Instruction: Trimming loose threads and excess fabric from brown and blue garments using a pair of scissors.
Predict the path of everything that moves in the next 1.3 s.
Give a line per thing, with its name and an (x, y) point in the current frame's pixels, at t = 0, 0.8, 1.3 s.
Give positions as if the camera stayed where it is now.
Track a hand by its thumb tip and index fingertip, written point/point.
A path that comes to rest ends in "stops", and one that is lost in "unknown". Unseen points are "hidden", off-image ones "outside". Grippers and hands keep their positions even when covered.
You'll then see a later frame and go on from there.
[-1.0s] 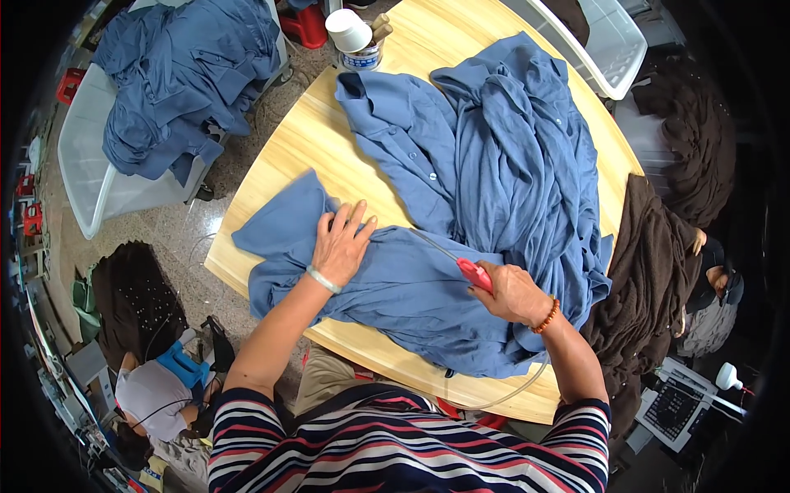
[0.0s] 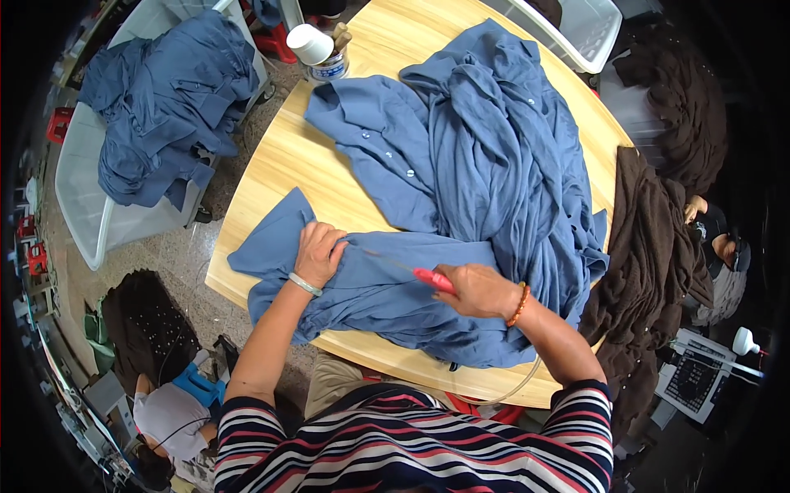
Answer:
red-handled trimming tool with cord: (431, 279) (425, 255) (402, 290)
blue shirt: (383, 290) (380, 308) (377, 311)
left hand: (342, 240)/(341, 229) (301, 340)/(267, 300) (246, 303)/(252, 297)
right hand: (437, 295)/(438, 278) (429, 278)/(424, 248) (418, 300)/(410, 280)

